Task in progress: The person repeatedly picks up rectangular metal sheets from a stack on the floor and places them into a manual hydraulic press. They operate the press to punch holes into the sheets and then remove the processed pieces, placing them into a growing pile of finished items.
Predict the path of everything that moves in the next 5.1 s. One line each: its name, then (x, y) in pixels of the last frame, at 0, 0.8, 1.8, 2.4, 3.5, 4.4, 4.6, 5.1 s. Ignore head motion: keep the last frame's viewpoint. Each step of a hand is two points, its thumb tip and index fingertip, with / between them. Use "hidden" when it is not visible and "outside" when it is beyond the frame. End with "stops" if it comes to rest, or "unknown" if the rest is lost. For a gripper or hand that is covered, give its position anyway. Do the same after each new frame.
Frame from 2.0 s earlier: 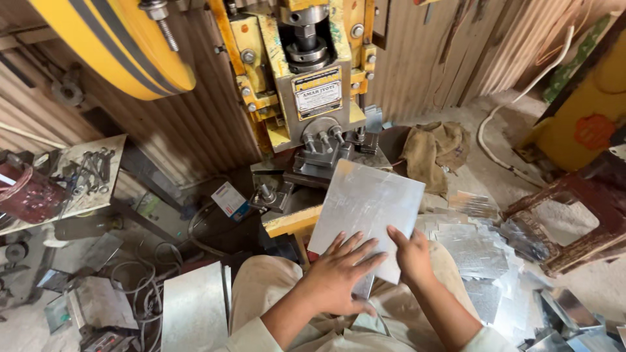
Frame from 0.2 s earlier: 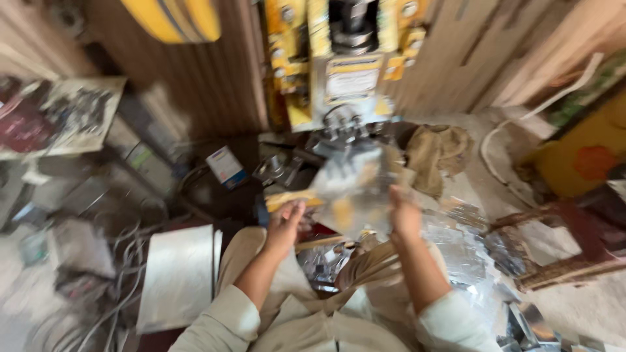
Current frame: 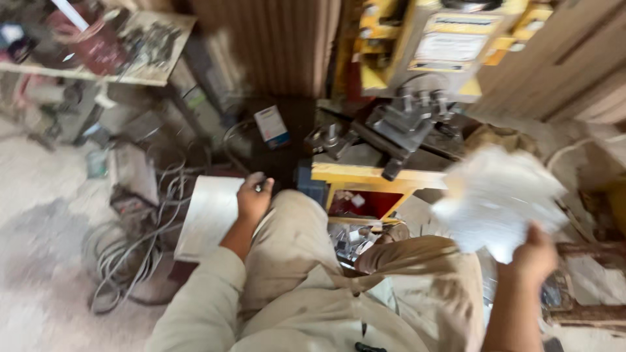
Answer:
rectangular metal sheet: (212, 217) (210, 216) (442, 216) (417, 179) (416, 166) (426, 154) (429, 151) (443, 200)
left hand: (274, 183)/(261, 176) (243, 229)/(242, 229) (403, 240)/(414, 200) (397, 216)/(410, 193) (386, 177)/(391, 184) (403, 211)/(417, 176) (406, 216)/(417, 178) (387, 215)/(397, 216)
right hand: (530, 227)/(525, 225) (477, 218)/(479, 212) (457, 218)/(449, 217) (461, 184)/(433, 175) (473, 173)/(456, 164) (441, 160)/(433, 159) (453, 163)/(439, 158) (469, 215)/(461, 209)

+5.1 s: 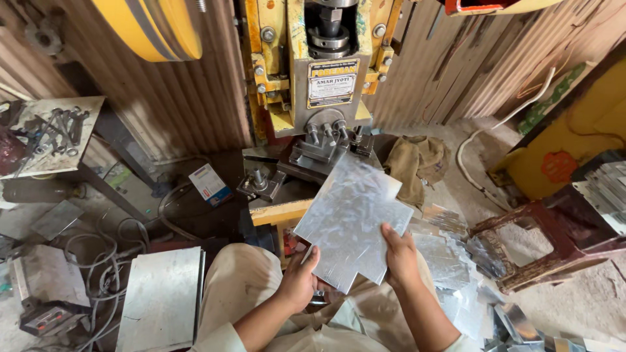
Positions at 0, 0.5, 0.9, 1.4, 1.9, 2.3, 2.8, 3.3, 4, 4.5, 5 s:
rectangular metal sheet: (352, 221) (328, 194) (344, 212) (407, 245) hidden hidden hidden hidden hidden hidden hidden
rectangular metal sheet: (161, 300) (161, 300) (161, 300) (112, 327) (119, 313) (98, 292) (130, 247) (339, 226) (339, 201) (354, 236) (326, 199)
left hand: (315, 248)/(327, 246) (313, 211)/(317, 218) (264, 240)/(268, 237) (175, 321)/(160, 320) (168, 306)/(167, 305) (130, 295)/(126, 300) (129, 258)/(124, 273) (309, 240)/(301, 211) (321, 243)/(330, 216) (313, 255)/(319, 252) (313, 223)/(314, 220)
right hand: (385, 225)/(379, 222) (355, 184)/(348, 187) (379, 206)/(372, 204) (444, 238)/(440, 234) (396, 225)/(399, 220) (396, 227)/(397, 221) (375, 232)/(372, 225) (369, 233)/(366, 224) (372, 196)/(352, 192) (377, 224)/(369, 222) (366, 184)/(352, 184)

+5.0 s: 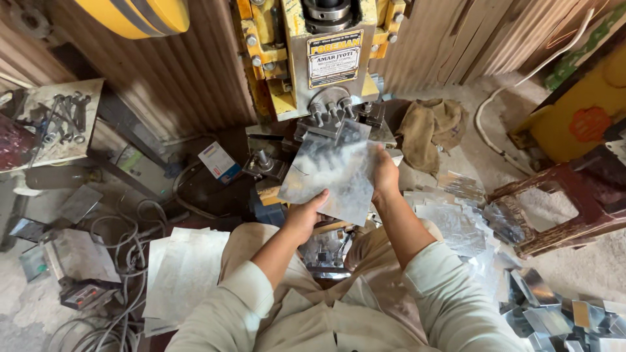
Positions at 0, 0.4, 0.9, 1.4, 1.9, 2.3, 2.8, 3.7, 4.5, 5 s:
rectangular metal sheet: (331, 173) (374, 212) (345, 167) (351, 171) (345, 185) (341, 163) (425, 170) hidden hidden hidden
rectangular metal sheet: (184, 276) (184, 276) (184, 276) (184, 276) (184, 276) (184, 276) (184, 276) (159, 258) (356, 209) (330, 170)
left hand: (324, 193)/(325, 190) (350, 282)/(357, 226) (345, 221)/(353, 196) (347, 218)/(351, 200) (324, 208)/(328, 204) (324, 182)/(329, 185) (223, 231)/(219, 229) (153, 272)/(149, 274) (305, 216)/(299, 194) (330, 214)/(337, 180)
right hand: (379, 149)/(364, 150) (374, 233)/(377, 209) (371, 162)/(361, 164) (389, 181)/(366, 177) (378, 174)/(368, 175) (370, 150)/(361, 151) (459, 175)/(452, 175) (435, 187)/(438, 182) (385, 198)/(377, 194) (367, 155)/(360, 154)

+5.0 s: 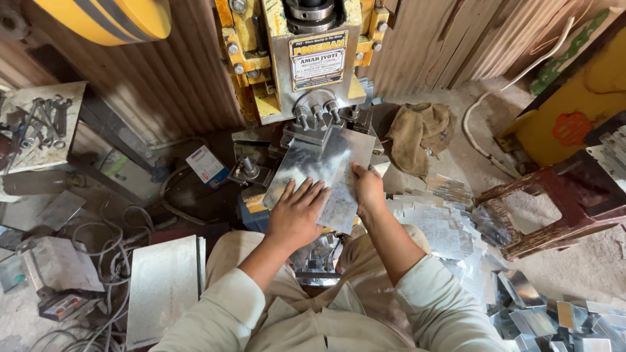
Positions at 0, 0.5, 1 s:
rectangular metal sheet: (321, 178) (335, 194) (325, 187)
left hand: (320, 222)/(327, 188) (328, 230)/(336, 206) (311, 205)/(315, 201)
right hand: (357, 163)/(350, 162) (377, 197)/(360, 194) (367, 171)/(358, 173)

